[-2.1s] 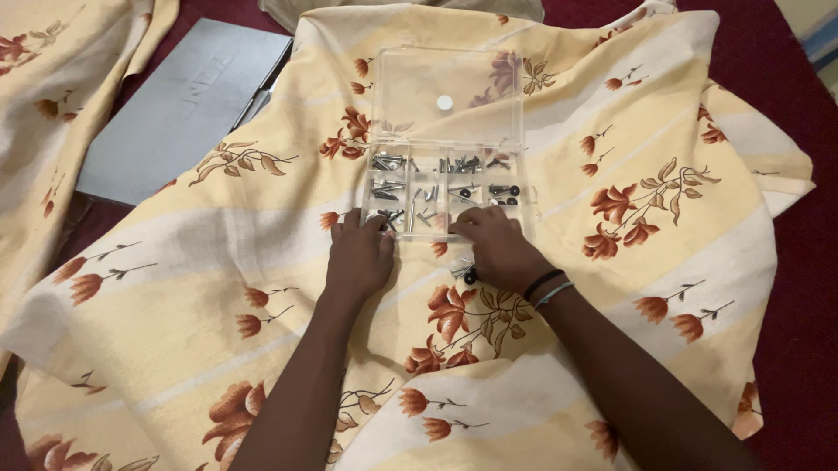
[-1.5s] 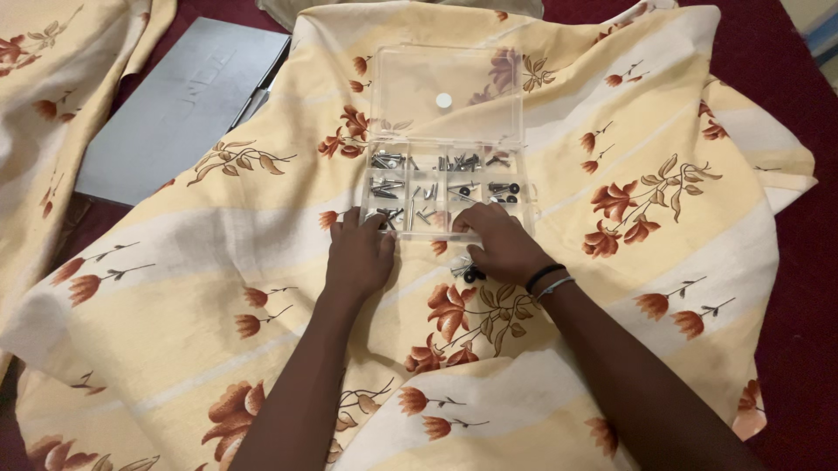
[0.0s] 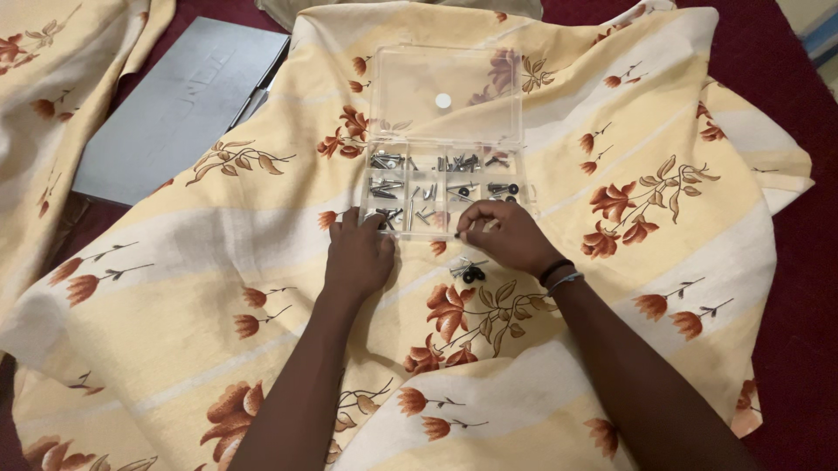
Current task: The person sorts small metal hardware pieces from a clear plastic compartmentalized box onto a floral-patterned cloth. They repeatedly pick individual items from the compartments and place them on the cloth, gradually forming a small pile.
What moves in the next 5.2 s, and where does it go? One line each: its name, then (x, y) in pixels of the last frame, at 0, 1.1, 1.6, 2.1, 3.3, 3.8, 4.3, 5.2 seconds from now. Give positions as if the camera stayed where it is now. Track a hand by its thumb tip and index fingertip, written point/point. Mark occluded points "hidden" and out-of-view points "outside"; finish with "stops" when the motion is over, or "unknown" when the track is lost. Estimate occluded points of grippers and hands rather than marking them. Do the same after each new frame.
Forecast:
screw with black washer: (460, 234) (458, 265) stops
right hand: (466, 236)/(465, 233) (474, 256)/(470, 259) (467, 255)/(465, 253) (465, 262)/(470, 253) (477, 250)/(471, 246) (465, 239)/(468, 227) (461, 246)/(442, 214) (431, 253)/(414, 220)

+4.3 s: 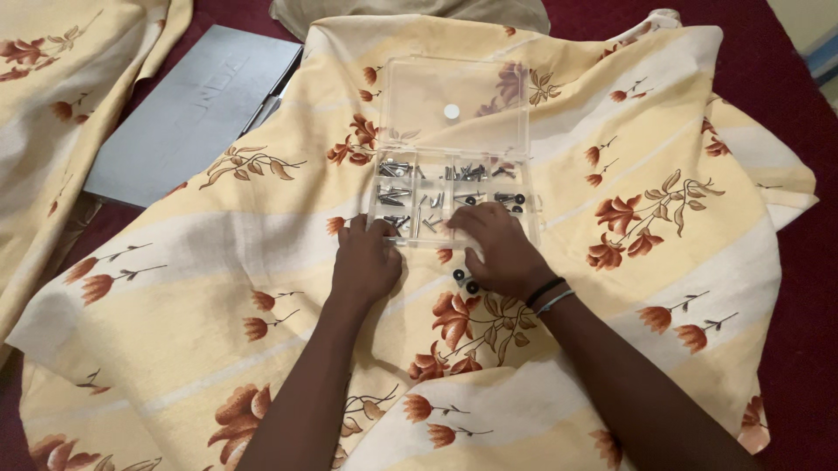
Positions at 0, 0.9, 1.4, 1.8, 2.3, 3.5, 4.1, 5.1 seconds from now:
long silver screw: hidden hidden hidden (410, 229) (434, 222) (474, 274) hidden hidden
right hand: (469, 253)/(450, 222) (440, 260)/(423, 227) (431, 259)/(411, 229) (432, 262)/(406, 231) (440, 225)/(437, 216) (477, 261)/(470, 259) (438, 255)/(426, 226) (441, 248)/(427, 239)

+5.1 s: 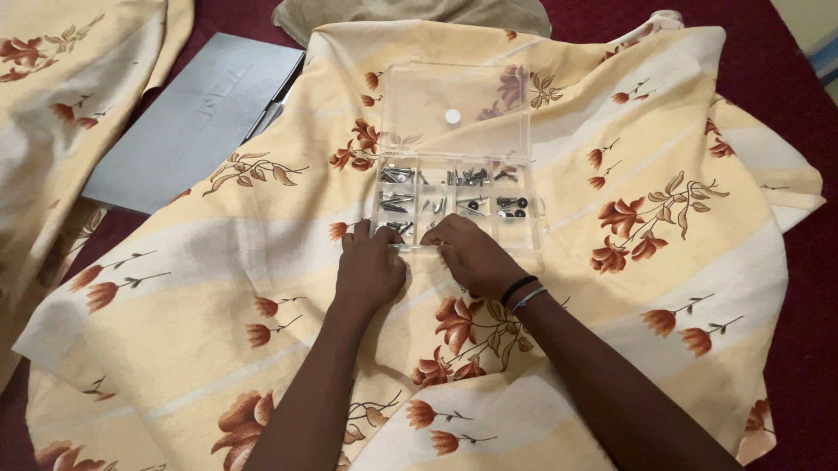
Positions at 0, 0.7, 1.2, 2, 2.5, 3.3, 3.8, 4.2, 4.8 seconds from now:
thin silver screw: (427, 238) (465, 219) (495, 219) (498, 242) (499, 260) (493, 268) (485, 273) (479, 277) hidden
right hand: (443, 250)/(428, 241) (476, 223)/(467, 217) (502, 222)/(497, 217) (500, 236)/(506, 238) (502, 245)/(506, 251) (500, 261)/(499, 262) (500, 259)/(500, 261) (478, 243)/(476, 234) (436, 272)/(427, 230)

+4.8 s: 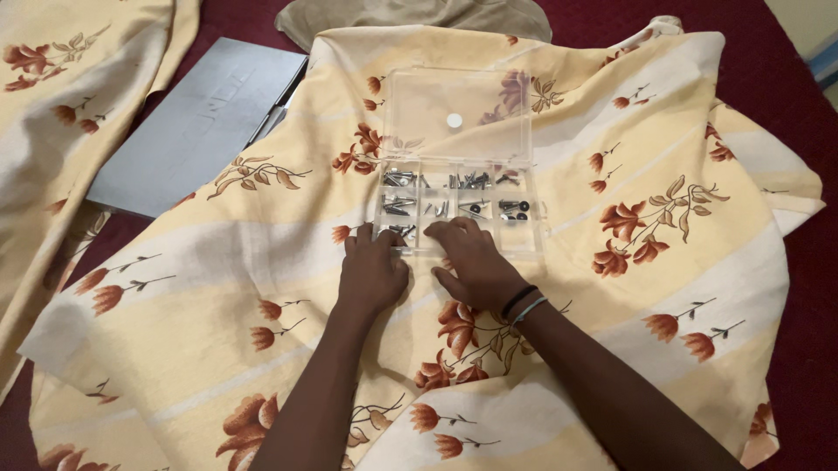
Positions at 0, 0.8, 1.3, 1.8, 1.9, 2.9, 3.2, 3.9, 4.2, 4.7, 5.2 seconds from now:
small silver screw: hidden (434, 246) (445, 245) (441, 237) (443, 234) (459, 222) (471, 228) (469, 236) stops
right hand: (438, 273)/(429, 232) (451, 254)/(433, 246) (446, 254)/(441, 244) (447, 238)/(443, 235) (449, 237)/(448, 234) (467, 219)/(460, 215) (478, 228)/(475, 224) (475, 233)/(471, 232) (472, 234)/(469, 231) stops

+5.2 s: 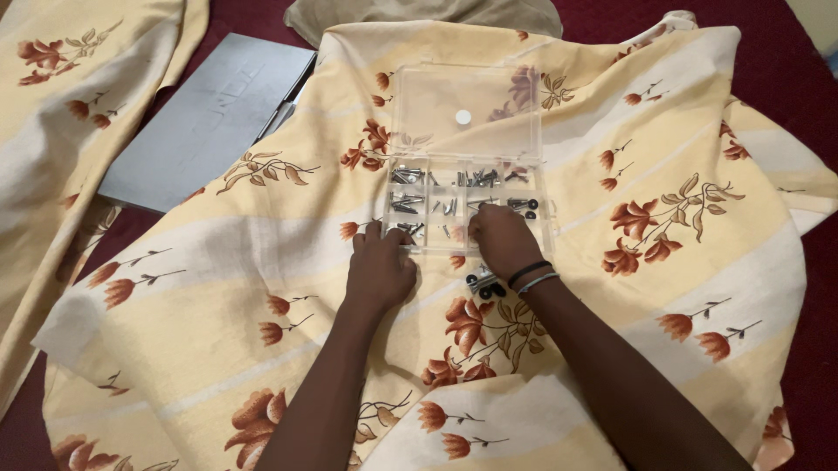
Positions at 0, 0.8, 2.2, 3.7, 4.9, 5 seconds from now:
small silver screw: (477, 238) (486, 242) (492, 257) hidden hidden hidden
slim silver screw: (445, 232) (445, 232) (445, 232) hidden (496, 274) (494, 276)
right hand: (475, 230)/(473, 234) (491, 243)/(485, 234) (502, 250)/(495, 253) (456, 256)/(450, 248) (511, 268)/(507, 268) (512, 269)/(505, 267)

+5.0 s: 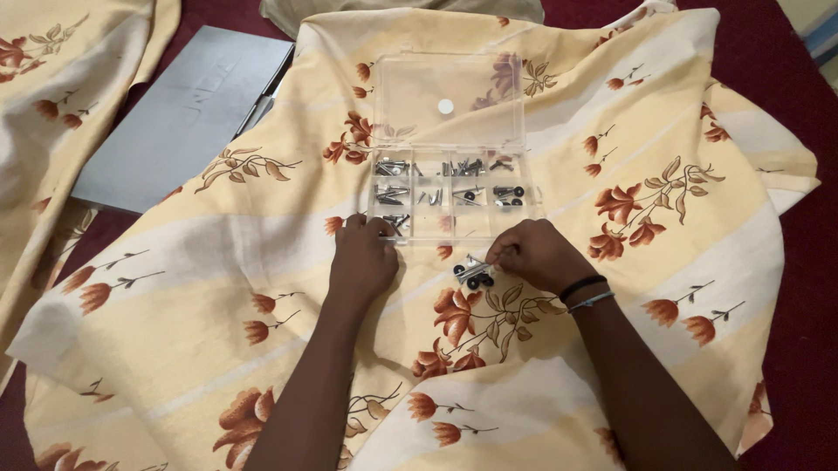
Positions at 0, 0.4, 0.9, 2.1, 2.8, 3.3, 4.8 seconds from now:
right hand: (498, 260)/(491, 258) (494, 249)/(490, 249) (506, 235)/(501, 230) (499, 243)/(496, 238) stops

